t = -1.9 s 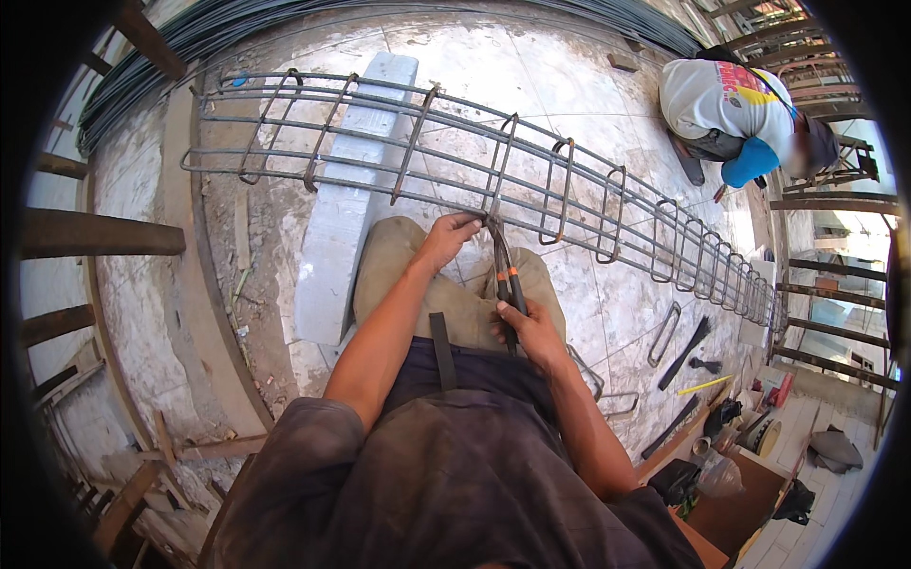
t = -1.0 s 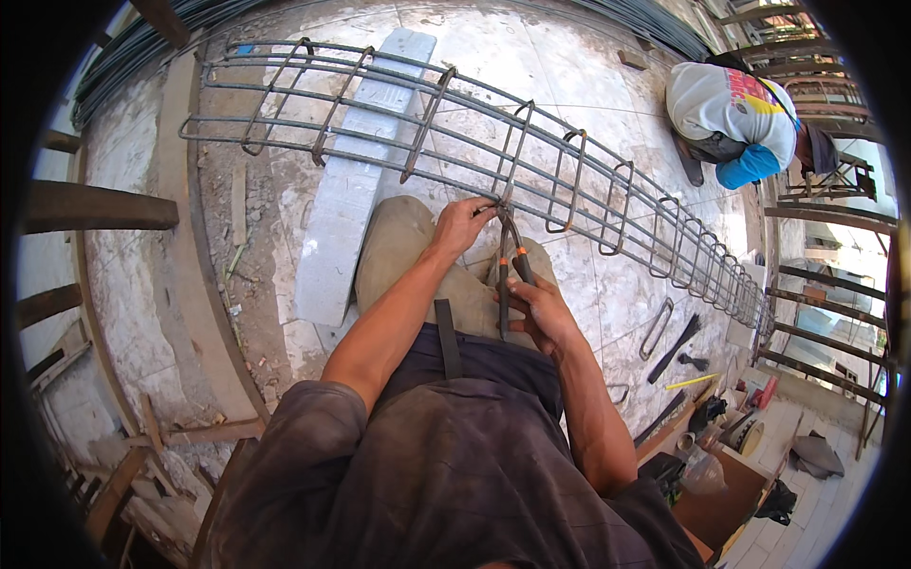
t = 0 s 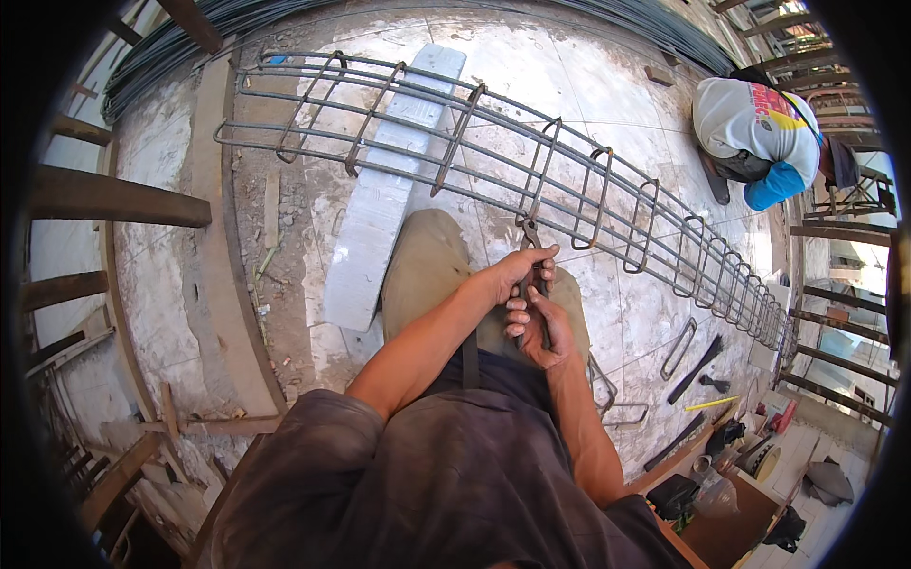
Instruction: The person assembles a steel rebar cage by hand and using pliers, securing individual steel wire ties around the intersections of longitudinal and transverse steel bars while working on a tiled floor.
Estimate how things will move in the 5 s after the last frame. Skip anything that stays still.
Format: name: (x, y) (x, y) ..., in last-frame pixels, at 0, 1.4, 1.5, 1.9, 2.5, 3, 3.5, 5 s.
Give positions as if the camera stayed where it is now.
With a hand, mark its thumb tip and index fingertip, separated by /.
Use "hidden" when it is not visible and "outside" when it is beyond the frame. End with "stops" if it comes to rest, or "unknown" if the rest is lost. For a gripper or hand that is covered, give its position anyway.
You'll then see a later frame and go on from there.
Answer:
pliers with orange and black handles: (535, 270) (601, 353) (597, 356) (596, 345) (597, 323) hidden hidden (588, 338)
steel rebar cage: (591, 199) (576, 195) (580, 193) (587, 201) (543, 185) (542, 178) (580, 192) (625, 213)
left hand: (557, 245)/(543, 265) (447, 170)/(443, 165) (448, 166)/(444, 159) (290, 102)/(269, 104) (259, 93)/(263, 96) (262, 97)/(257, 103) (268, 132)/(270, 130) (540, 167)/(509, 175)
right hand: (532, 287)/(519, 293) (591, 356)/(592, 354) (587, 357)/(596, 350) (585, 356)/(609, 344) (609, 236)/(614, 232) (589, 247)/(590, 243) (581, 272)/(581, 267) (583, 354)/(582, 351)

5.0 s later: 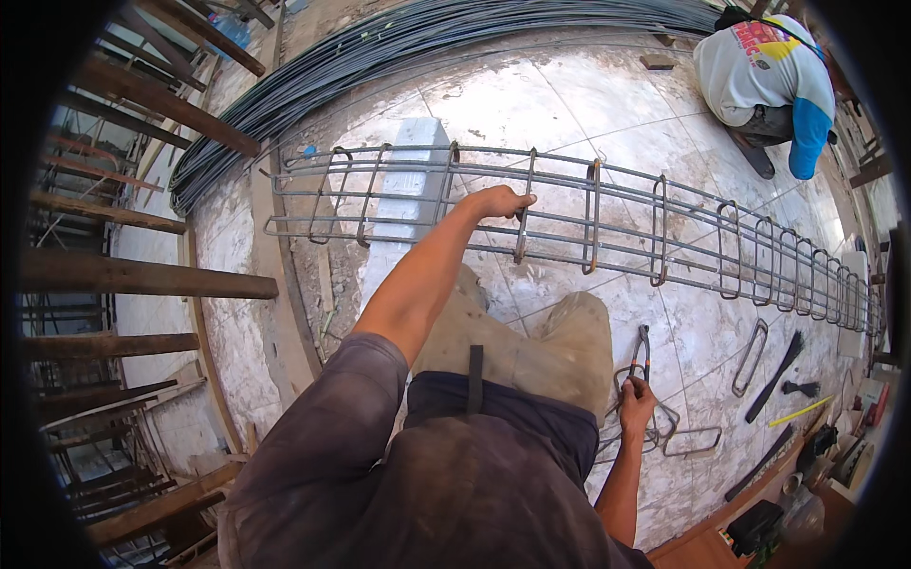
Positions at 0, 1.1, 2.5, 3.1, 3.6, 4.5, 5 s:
steel rebar cage: (633, 225) (700, 234) (626, 212) (623, 219) (624, 230) (679, 247) (707, 268)
left hand: (540, 202)/(518, 216) (534, 183)/(500, 203) (546, 174)/(516, 201) (543, 178)/(522, 195) (544, 183)/(520, 202) (525, 190)/(513, 198) (513, 198)/(505, 183)
right hand: (630, 383)/(631, 380) (631, 208)/(623, 221) (516, 240)/(538, 244) (515, 253)/(539, 259) (510, 258)/(532, 263) (653, 393)/(652, 396) (659, 425)/(657, 427)

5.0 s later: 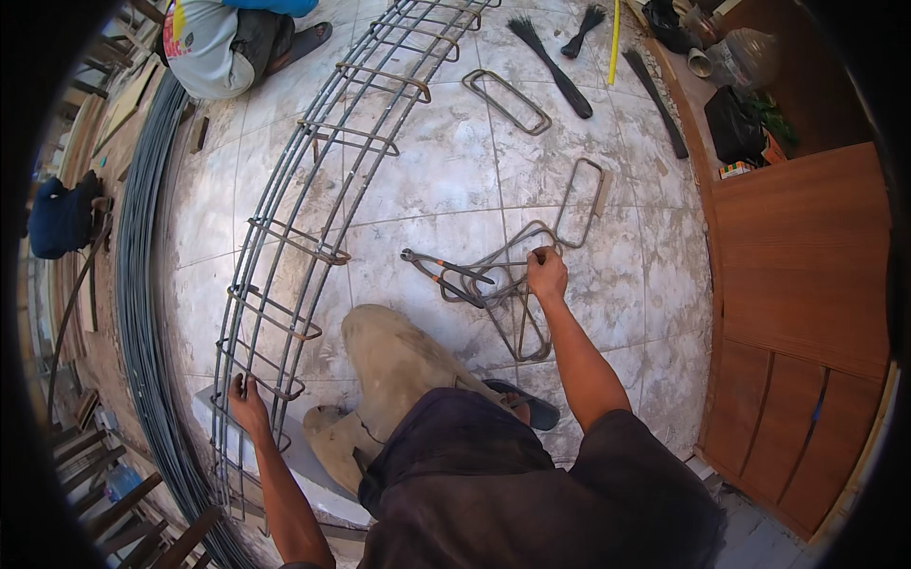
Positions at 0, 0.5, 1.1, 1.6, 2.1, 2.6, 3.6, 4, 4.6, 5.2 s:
long bundle of black tie wire: (551, 67) (551, 67) (536, 75) (511, 100) (461, 239) (461, 239) (461, 239) (468, 247) (400, 381) (476, 266)
thin tie wire strand: hidden hidden hidden hidden hidden hidden hidden (506, 219) (496, 268) (463, 270)
left hand: (249, 378)/(241, 376) (269, 480)/(260, 474) (305, 560)/(298, 558) (321, 510)/(312, 505) (323, 501)/(311, 497) (307, 473)/(296, 467) (316, 487)/(307, 482) (316, 483)/(307, 478) (408, 344)/(375, 315) (493, 294)/(489, 296)
right hand: (531, 254)/(535, 254) (563, 150)/(578, 141) (577, 118)/(584, 113) (556, 172)/(558, 162) (535, 189)/(541, 178) (499, 237)/(501, 224) (486, 254)/(492, 246) (495, 223)/(503, 224) (496, 258)/(496, 270) (454, 271)/(465, 287)

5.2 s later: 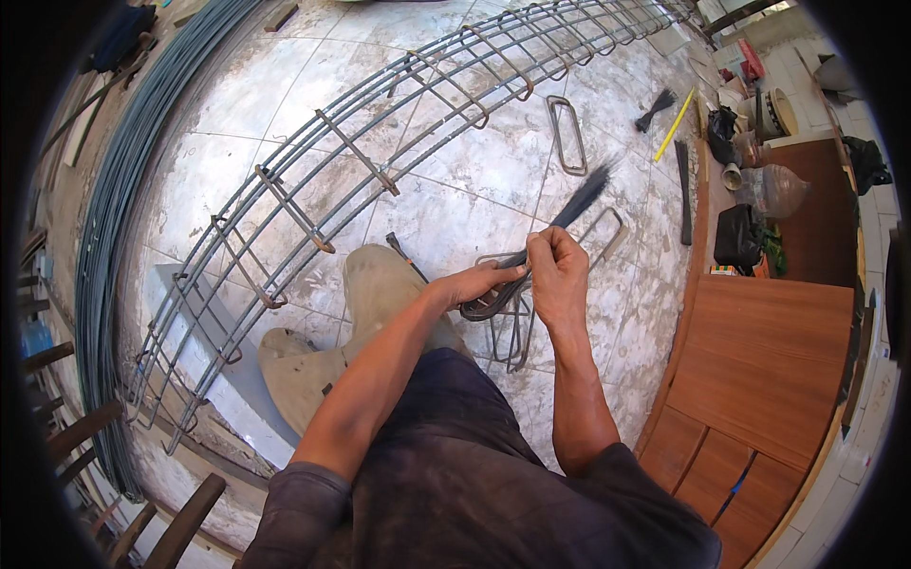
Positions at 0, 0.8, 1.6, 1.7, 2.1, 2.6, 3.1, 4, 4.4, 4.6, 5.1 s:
long bundle of black tie wire: (541, 245) (505, 234) (473, 210) stops
thin tie wire strand: (537, 242) hidden (314, 444) (297, 453) (301, 466) (275, 468) (254, 438) (224, 389) (205, 339) (209, 322) (207, 311)
left hand: (522, 279)/(505, 283) (509, 245)/(482, 231) (318, 477)/(321, 433) (281, 486)/(276, 459) (227, 527)/(185, 514) (277, 498)/(281, 486) (256, 457)/(258, 442) (226, 399)/(229, 390) (217, 360)/(222, 357) (212, 342)/(217, 338) (215, 325)/(215, 316)
right hand: (530, 239)/(529, 257) (854, 314)/(834, 339) (320, 441)/(325, 431) (328, 453)/(338, 440) (342, 449)/(339, 440) (284, 444)/(276, 440) (259, 424)/(228, 390) (223, 318)/(227, 293) (194, 317)/(203, 309) (189, 303)/(195, 292) (186, 299)/(191, 291)

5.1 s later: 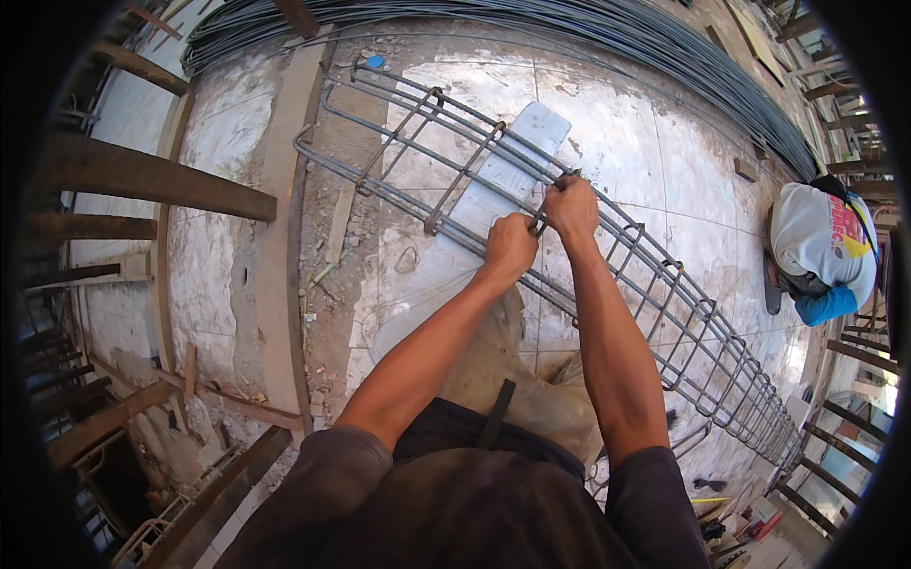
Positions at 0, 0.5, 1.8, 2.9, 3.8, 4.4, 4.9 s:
thin tie wire strand: (541, 218) (545, 224) (548, 223) (570, 229) (551, 225) (568, 232) (560, 239)
left hand: (529, 231)/(533, 225) (538, 223)/(534, 229) (550, 226)/(535, 233) (573, 239)/(571, 242) (588, 378)/(590, 334) (565, 402)/(563, 341) (561, 374)/(551, 342)
right hand: (555, 190)/(557, 190) (560, 229)/(558, 226) (552, 233)/(557, 228) (560, 237)/(563, 229) (565, 240)/(568, 224) (603, 237)/(616, 237) (585, 403)/(590, 406)

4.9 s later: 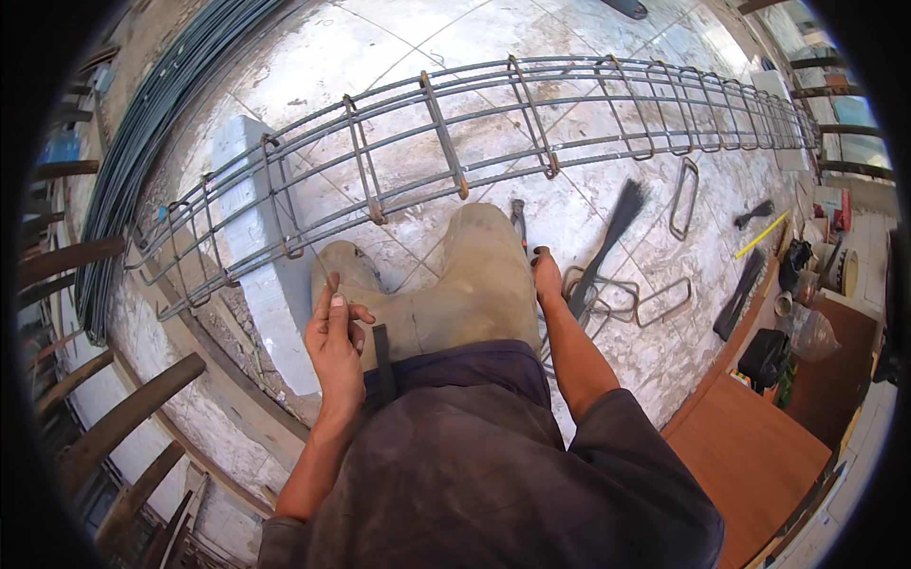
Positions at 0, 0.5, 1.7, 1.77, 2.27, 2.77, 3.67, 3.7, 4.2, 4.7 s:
pliers with orange and black handles: (524, 239) (554, 237) (211, 190) (211, 191) (209, 202) (225, 187) (218, 189) (219, 189) (212, 171) (297, 134)
thin tie wire strand: (285, 196) (285, 196) (225, 209) (225, 211) (221, 220) (223, 216) (217, 224) stops
left hand: (334, 296)/(328, 274) (387, 289)/(367, 264) (214, 188)/(219, 161) (213, 189)/(217, 163) (210, 192)/(213, 172) (194, 202)/(202, 190) (198, 193)/(208, 190) (198, 194)/(208, 190) (182, 181)/(215, 157) (304, 187)/(314, 170)
right hand: (524, 255)/(538, 251) (540, 249)/(553, 245) (210, 190)/(204, 199) (208, 189)/(205, 198) (204, 195)/(203, 208) (227, 190)/(232, 177) (212, 167)/(195, 173) (214, 166)/(199, 169) (225, 166)/(227, 154) (311, 135)/(298, 125)

